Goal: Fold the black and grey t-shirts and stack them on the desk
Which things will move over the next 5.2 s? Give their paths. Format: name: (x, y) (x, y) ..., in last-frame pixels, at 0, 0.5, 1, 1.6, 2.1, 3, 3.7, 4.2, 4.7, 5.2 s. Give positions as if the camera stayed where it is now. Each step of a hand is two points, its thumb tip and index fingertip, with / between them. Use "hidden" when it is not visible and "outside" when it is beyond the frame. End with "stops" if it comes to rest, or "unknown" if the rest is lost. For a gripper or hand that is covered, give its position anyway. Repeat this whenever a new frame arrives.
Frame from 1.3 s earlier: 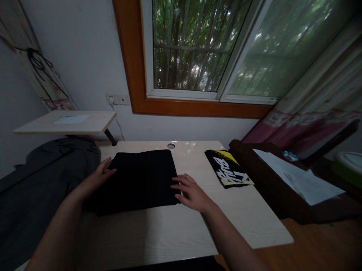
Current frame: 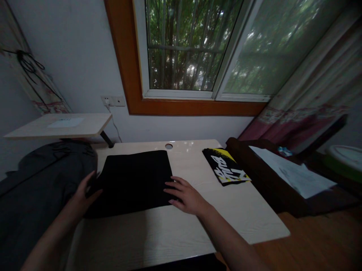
black t-shirt: (131, 181) (131, 183) (134, 182) (134, 182) (134, 182) (134, 182) (137, 182) (140, 181) (160, 175) (164, 172)
left hand: (102, 188)/(95, 172) (96, 187)/(96, 175) (123, 178)/(124, 168) (123, 178)/(124, 167) (124, 177)/(124, 168) (120, 176)/(122, 169) (120, 176)/(123, 169) (100, 174)/(103, 171) (112, 180)/(114, 174) (119, 183)/(124, 172)
right hand: (172, 203)/(164, 191) (172, 204)/(164, 197) (175, 203)/(166, 201) (175, 199)/(171, 196) (172, 195)/(175, 202) (171, 195)/(167, 188) (158, 157)/(164, 148) (167, 159)/(168, 155) (187, 156)/(188, 155) (165, 173)/(164, 167)

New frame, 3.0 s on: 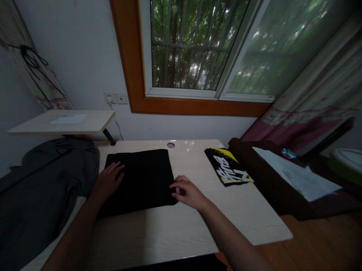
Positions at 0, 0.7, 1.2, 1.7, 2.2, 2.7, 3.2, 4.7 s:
black t-shirt: (136, 180) (139, 180) (142, 179) (162, 173) (166, 171) stops
left hand: (122, 174)/(124, 166) (122, 174)/(125, 167) (102, 171)/(105, 168) (114, 177)/(116, 171) (121, 181)/(126, 169) (124, 178)/(127, 170) (124, 178)/(127, 170) (125, 175)/(124, 170)
right hand: (173, 194)/(170, 187) (160, 155)/(166, 147) (169, 158)/(170, 153) (190, 155)/(191, 155) (167, 172)/(166, 166) (147, 179)/(147, 178) (147, 172)/(148, 173) (165, 170)/(162, 167)

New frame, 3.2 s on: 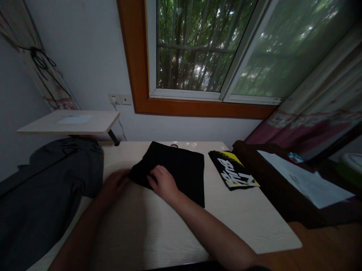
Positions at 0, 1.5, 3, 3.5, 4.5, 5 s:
black t-shirt: (170, 172) (168, 172) (159, 181) stops
left hand: (128, 180)/(131, 171) (129, 176)/(128, 171) (133, 180)/(118, 159) (130, 177)/(128, 162) unknown
right hand: (152, 174)/(152, 175) (170, 172)/(166, 170) (154, 206)/(148, 199) (173, 181)/(168, 177) (184, 177)/(184, 168) (185, 177)/(185, 166)

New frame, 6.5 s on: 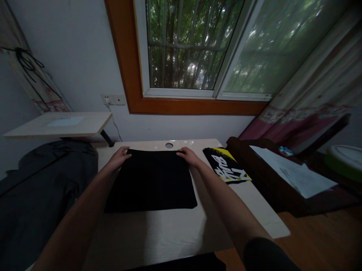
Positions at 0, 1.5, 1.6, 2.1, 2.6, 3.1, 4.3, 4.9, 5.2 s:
black t-shirt: (153, 179) (164, 175) (164, 176) (164, 176) (164, 176) (164, 176) (157, 185) (158, 178) (157, 178)
left hand: (132, 155)/(130, 148) (122, 186)/(130, 180) (123, 181)/(131, 177) (129, 172)/(133, 173) (112, 187)/(120, 176) (113, 195)/(135, 185) (105, 202)/(113, 193) (128, 166)/(128, 164) (127, 169)/(124, 162)
right hand: (177, 154)/(179, 154) (191, 154)/(192, 150) (192, 155)/(192, 150) (191, 155)/(190, 150) (191, 157)/(190, 150) (201, 182)/(190, 174) (207, 186)/(200, 182) (188, 161)/(190, 164) (187, 165)/(189, 160)

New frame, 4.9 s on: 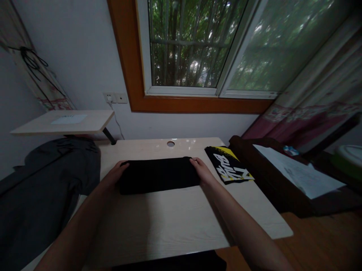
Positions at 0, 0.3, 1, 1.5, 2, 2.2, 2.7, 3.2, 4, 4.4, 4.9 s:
black t-shirt: (159, 175) (158, 176) (157, 181) (159, 204) (158, 183) (161, 172) (161, 175) stops
right hand: (190, 159)/(192, 162) (188, 163)/(190, 158) (205, 170)/(193, 163) (191, 166)/(191, 162) (189, 156)/(190, 149) (190, 148)/(192, 142) (173, 165)/(170, 156) (178, 173)/(177, 163) (201, 173)/(194, 165) (198, 172)/(195, 166) (196, 179)/(193, 169)

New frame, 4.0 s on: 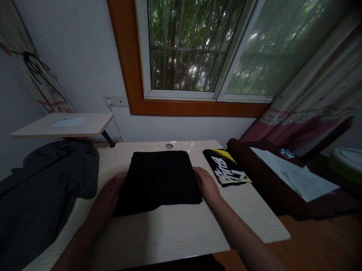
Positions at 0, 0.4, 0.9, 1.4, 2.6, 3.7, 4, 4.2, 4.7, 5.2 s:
black t-shirt: (160, 178) (160, 179) (161, 179) (153, 182) (155, 185) (156, 185) (157, 186) (156, 186) (155, 185) (155, 191)
left hand: (119, 189)/(125, 178) (123, 190)/(124, 177) (126, 185)/(120, 170) (119, 162)/(114, 154) unknown
right hand: (199, 176)/(192, 168) (196, 175)/(193, 169) (193, 181)/(191, 172) (177, 201)/(173, 200) (183, 194)/(184, 188) (188, 188)/(189, 187) (200, 202)/(192, 196) (197, 207)/(190, 200) (185, 221)/(178, 196) (192, 207)/(186, 200)

